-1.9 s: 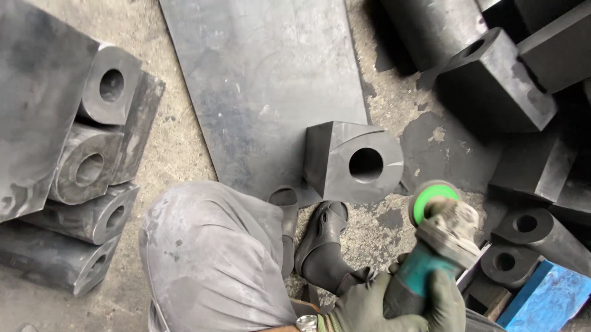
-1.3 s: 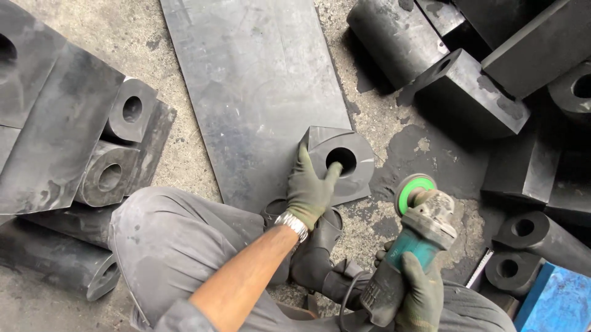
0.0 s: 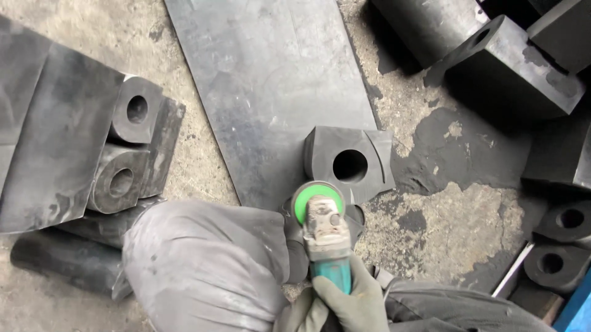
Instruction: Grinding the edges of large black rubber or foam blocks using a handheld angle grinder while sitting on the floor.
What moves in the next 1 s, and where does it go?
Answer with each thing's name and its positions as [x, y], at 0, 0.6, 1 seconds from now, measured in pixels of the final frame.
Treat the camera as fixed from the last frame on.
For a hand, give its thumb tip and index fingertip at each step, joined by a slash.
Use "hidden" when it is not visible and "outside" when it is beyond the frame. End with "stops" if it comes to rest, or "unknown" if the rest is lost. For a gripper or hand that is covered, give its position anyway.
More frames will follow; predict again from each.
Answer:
teal angle grinder with green disc: [328, 245] [367, 253] [359, 259]
right hand: [319, 275]/[327, 250] [351, 283]/[355, 263] [350, 293]/[355, 267]

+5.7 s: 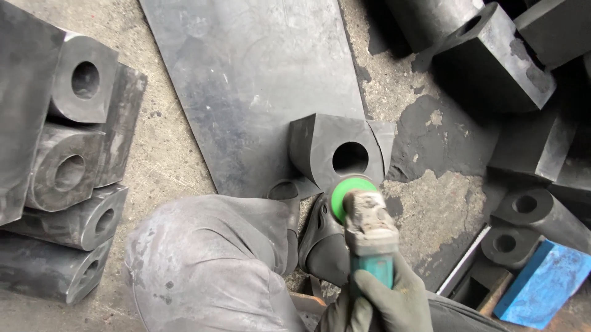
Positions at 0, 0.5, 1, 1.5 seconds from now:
teal angle grinder with green disc: [371, 243] [390, 242] [448, 276] [483, 265]
right hand: [361, 275]/[367, 246] [378, 274]/[384, 247] [439, 299]/[430, 274] [464, 272]/[465, 256]

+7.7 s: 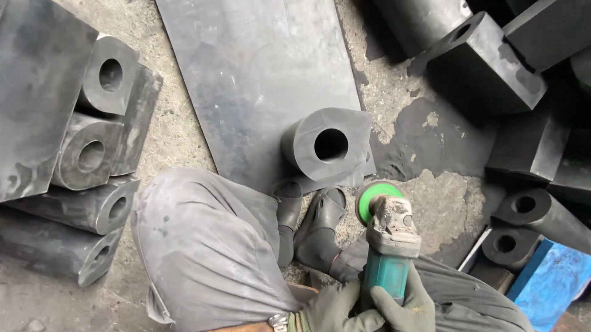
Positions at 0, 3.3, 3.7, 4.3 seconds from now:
teal angle grinder with green disc: [391, 250] [385, 231] [371, 245] [380, 260]
right hand: [375, 291]/[389, 255] [374, 272]/[386, 238] [361, 285]/[376, 247] [367, 301]/[382, 264]

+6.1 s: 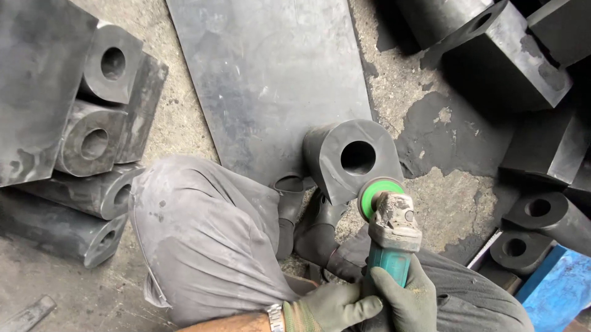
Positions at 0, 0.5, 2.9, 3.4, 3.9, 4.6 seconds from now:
teal angle grinder with green disc: [392, 245] [411, 234] [378, 228] [376, 227] [372, 222] [402, 255]
left hand: [377, 302]/[361, 305] [393, 288]/[378, 289] unknown
right hand: [376, 270]/[383, 247] [391, 260]/[396, 244] [363, 256]/[376, 228] [363, 257]/[377, 227] [360, 253]/[373, 221] [399, 262]/[398, 250]

